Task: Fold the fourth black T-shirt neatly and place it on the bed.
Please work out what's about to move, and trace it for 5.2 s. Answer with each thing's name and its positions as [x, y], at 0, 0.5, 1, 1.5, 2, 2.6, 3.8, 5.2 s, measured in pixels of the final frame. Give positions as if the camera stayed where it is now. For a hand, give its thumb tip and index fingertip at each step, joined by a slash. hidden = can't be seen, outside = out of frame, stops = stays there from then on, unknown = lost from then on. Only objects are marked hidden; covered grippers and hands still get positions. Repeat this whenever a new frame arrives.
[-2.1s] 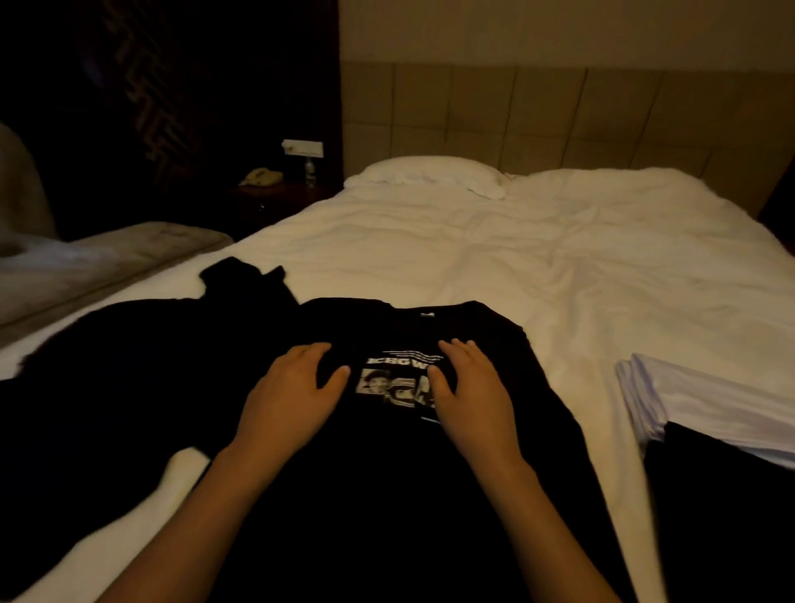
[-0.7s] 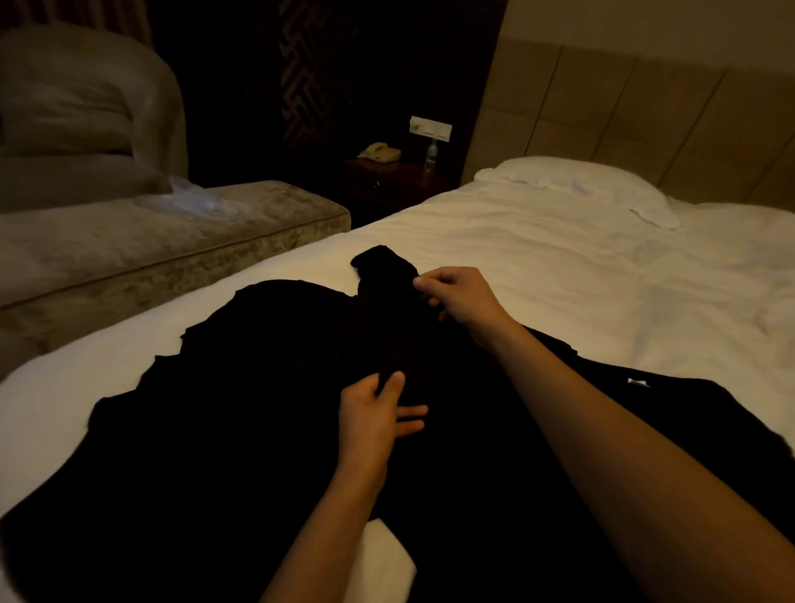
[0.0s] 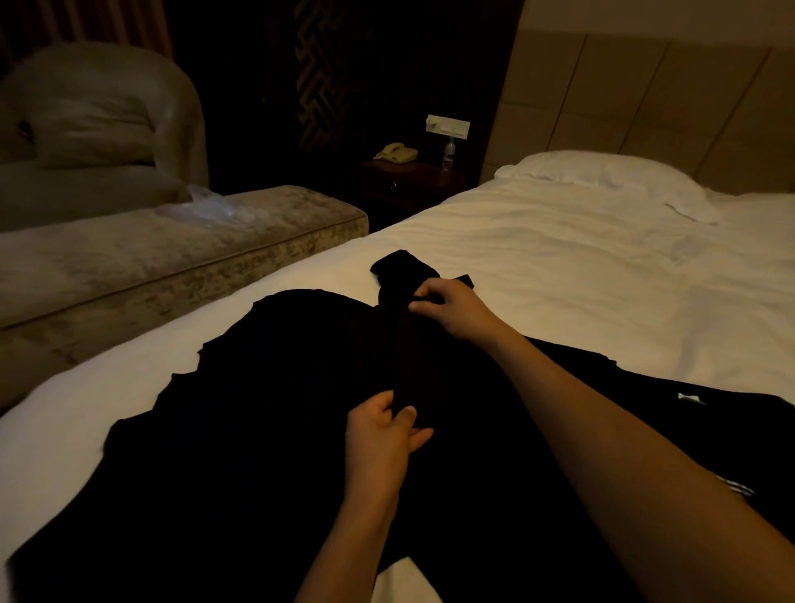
black T-shirt with white graphic print: [534, 510] [606, 539] outside [653, 586] outside outside [700, 585] outside
left hand: [408, 406]/[415, 391] [483, 387]/[499, 363] [646, 501]/[608, 436] [580, 494]/[552, 437] [598, 514]/[569, 444] [650, 527]/[588, 458] [616, 331]/[593, 342] outside
right hand: [408, 305]/[412, 305] [519, 269]/[516, 276] [724, 366]/[701, 381] [540, 364]/[563, 371] [573, 370]/[585, 359] [696, 457]/[698, 422] outside outside

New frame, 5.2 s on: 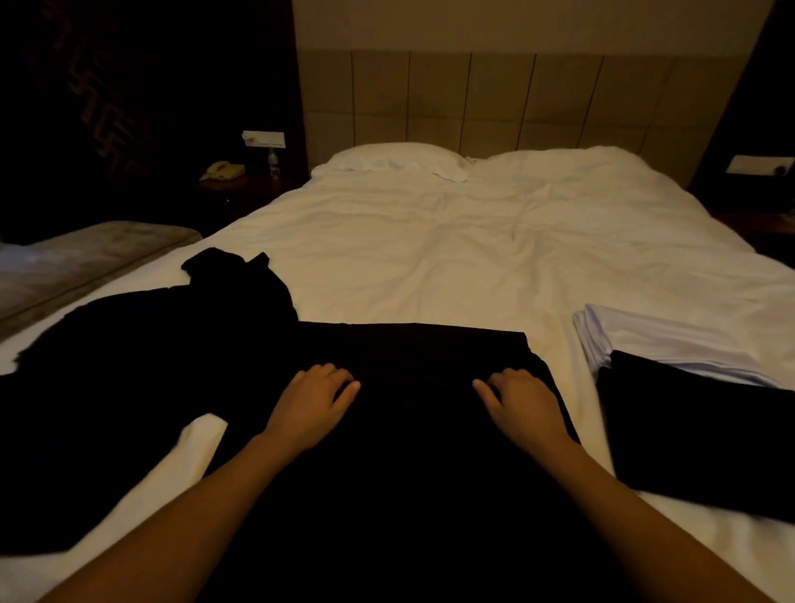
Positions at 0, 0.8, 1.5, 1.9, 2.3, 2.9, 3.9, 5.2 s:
black T-shirt with white graphic print: [410, 466] [406, 436] [410, 430] [418, 455] [411, 518] [409, 519] [413, 517] [410, 511]
left hand: [358, 381]/[353, 382] [358, 311]/[339, 324] [361, 307]/[351, 313] [342, 316]/[338, 320] [321, 449]/[325, 437] [291, 415]/[303, 425] [257, 386]/[279, 386] [344, 406]/[335, 371]
right hand: [477, 378]/[491, 392] [462, 315]/[484, 326] [462, 314]/[478, 314] [494, 328]/[508, 329] [506, 456]/[506, 449] [525, 433]/[526, 440] [552, 402]/[547, 406] [473, 405]/[482, 376]

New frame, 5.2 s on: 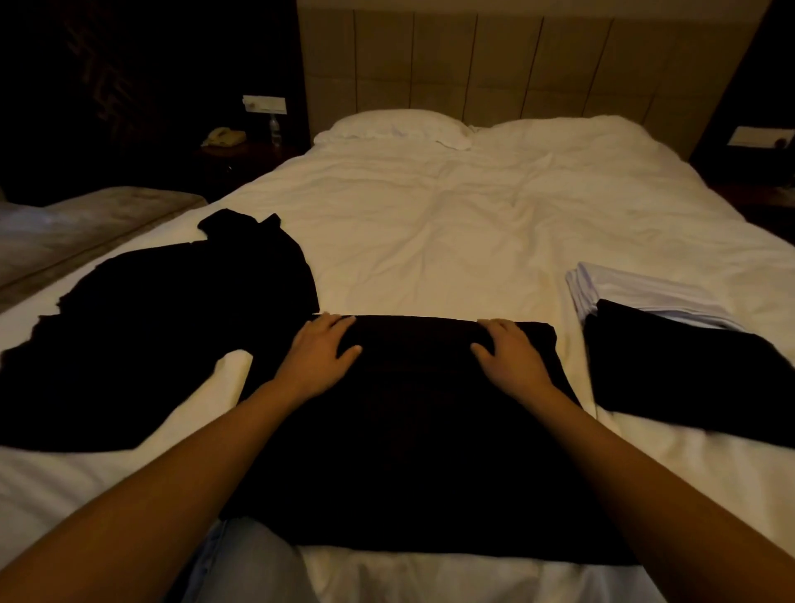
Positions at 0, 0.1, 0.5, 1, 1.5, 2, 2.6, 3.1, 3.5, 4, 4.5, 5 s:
black T-shirt with white graphic print: [416, 433] [416, 435] [414, 444] [422, 419] [420, 435] [410, 460] [410, 465] [418, 468] [413, 469] [418, 425] [425, 405] [416, 405]
left hand: [359, 343]/[350, 314] [361, 331]/[350, 309] [359, 319]/[338, 333] [359, 288]/[341, 286] [338, 343]/[320, 337] [323, 490]/[313, 458] [366, 525]/[360, 487] [417, 406]/[407, 380] [331, 386]/[307, 413] [328, 339]/[310, 367] [413, 380]/[398, 347] [546, 403]/[545, 376]
right hand: [473, 343]/[481, 320] [467, 335]/[476, 311] [463, 331]/[485, 330] [478, 300]/[511, 303] [508, 355]/[536, 358] [519, 503]/[517, 478] [546, 533]/[552, 502] [522, 434]/[530, 405] [494, 413]/[518, 422] [492, 371]/[530, 382] [512, 398]/[523, 382] [589, 438]/[613, 423]

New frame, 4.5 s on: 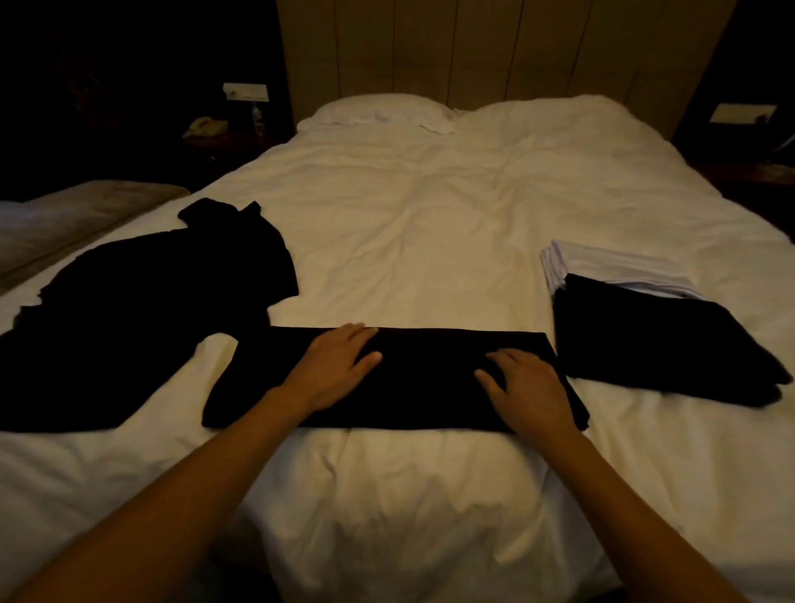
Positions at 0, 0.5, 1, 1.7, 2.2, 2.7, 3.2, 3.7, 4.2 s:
black T-shirt with white graphic print: [397, 378] [389, 378] [389, 378] [411, 378] [391, 376] [379, 375] [375, 375] [390, 380] [390, 380]
left hand: [383, 353]/[373, 325] [511, 371]/[512, 347] [535, 358]/[533, 338] [251, 399]/[235, 389] [218, 401]/[219, 427] [218, 402]/[212, 416] [211, 405]/[211, 421] [219, 375]/[218, 368] [410, 387]/[401, 353]
right hand: [480, 368]/[492, 354] [550, 401]/[574, 387] [574, 406]/[570, 394] [323, 393]/[338, 362] [252, 329]/[283, 330] [238, 325]/[247, 339] [227, 320]/[225, 331] [298, 330]/[309, 316] [486, 377]/[505, 355]

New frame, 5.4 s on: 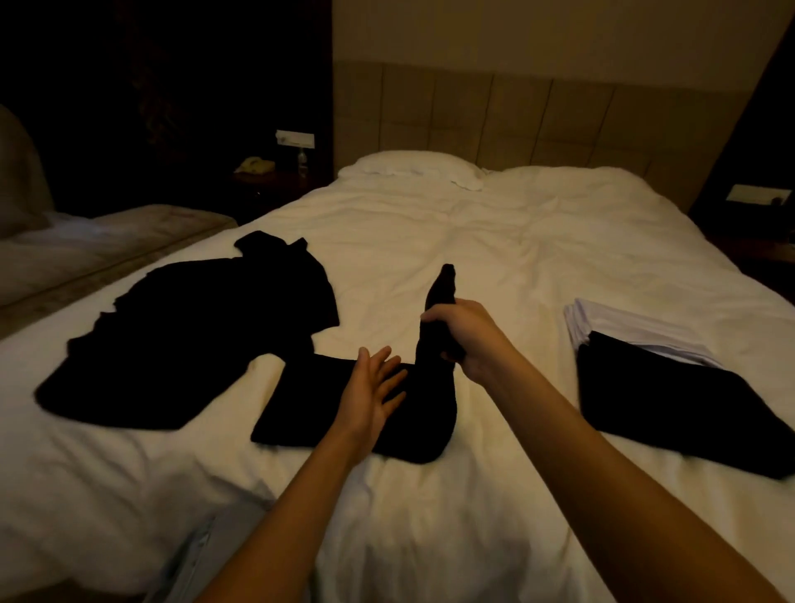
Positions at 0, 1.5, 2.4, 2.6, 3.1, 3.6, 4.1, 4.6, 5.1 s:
black T-shirt with white graphic print: [416, 404] [343, 403] [348, 411] [352, 410] [382, 411] [587, 407] [715, 371] [686, 395] [676, 394]
left hand: [366, 350]/[388, 350] [290, 388]/[284, 382] [288, 367]/[285, 369] [295, 363]/[281, 393] [338, 390]/[337, 400] [537, 382]/[535, 372] [663, 338]/[656, 323] [642, 361]/[619, 337] [666, 356]/[642, 337]
right hand: [421, 314]/[425, 313] [349, 401]/[358, 379] [398, 377]/[422, 359] [403, 387]/[426, 388] [428, 393]/[430, 385] [647, 400]/[648, 393] [779, 358]/[774, 359] [752, 396]/[766, 383] [739, 370]/[725, 379]

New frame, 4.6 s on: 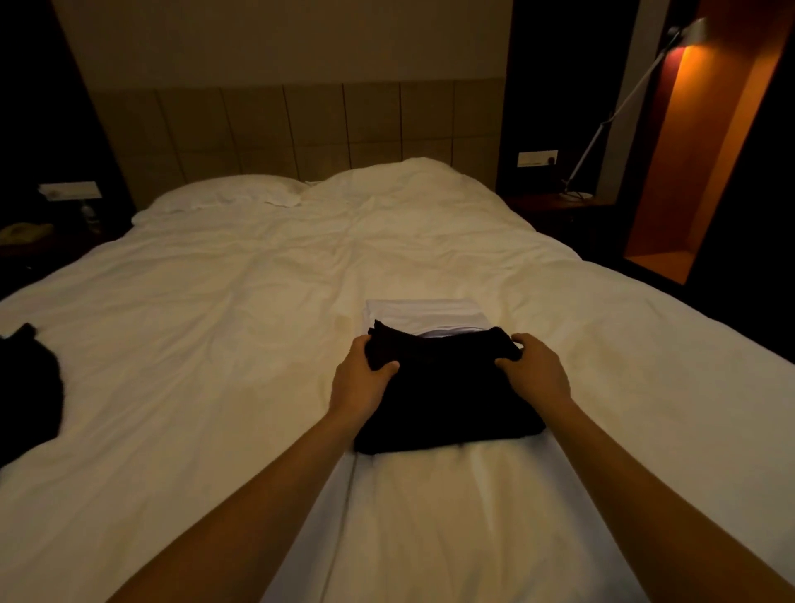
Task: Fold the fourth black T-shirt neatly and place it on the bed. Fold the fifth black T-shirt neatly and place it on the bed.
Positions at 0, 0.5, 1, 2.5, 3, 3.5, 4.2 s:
black T-shirt: [25, 388] [25, 388] [25, 388] outside outside outside outside
left hand: [397, 360]/[378, 339] [404, 351]/[392, 334] [99, 376]/[131, 340] outside outside outside unknown
right hand: [499, 358]/[512, 338] [464, 345]/[467, 353] [228, 357]/[243, 320] outside outside outside unknown

